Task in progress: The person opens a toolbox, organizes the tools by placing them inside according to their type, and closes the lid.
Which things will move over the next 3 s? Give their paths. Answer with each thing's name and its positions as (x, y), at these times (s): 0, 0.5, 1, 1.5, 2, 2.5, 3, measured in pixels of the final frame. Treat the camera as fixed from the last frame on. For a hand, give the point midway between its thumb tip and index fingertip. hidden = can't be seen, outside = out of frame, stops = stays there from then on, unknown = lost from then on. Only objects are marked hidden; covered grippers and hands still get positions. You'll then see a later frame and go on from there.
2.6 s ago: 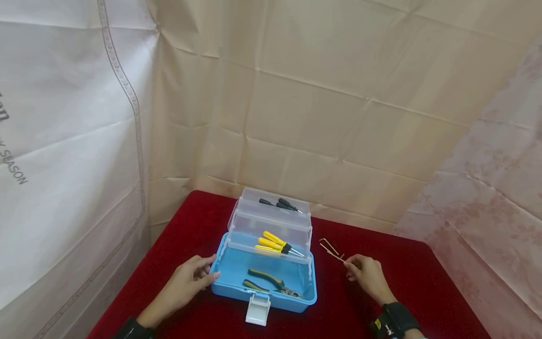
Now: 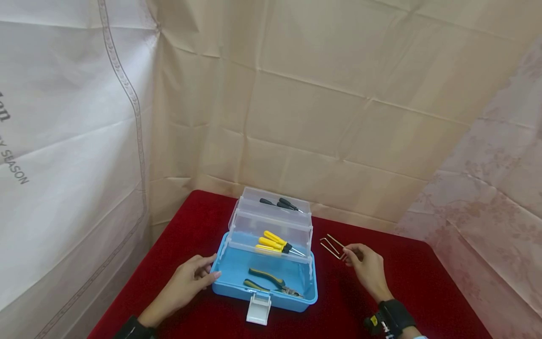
large brass hex key: (337, 241) (335, 239) (334, 236) (332, 234) (330, 234) (329, 232) hidden
right hand: (346, 250) (345, 248) (343, 245) (341, 243) stops

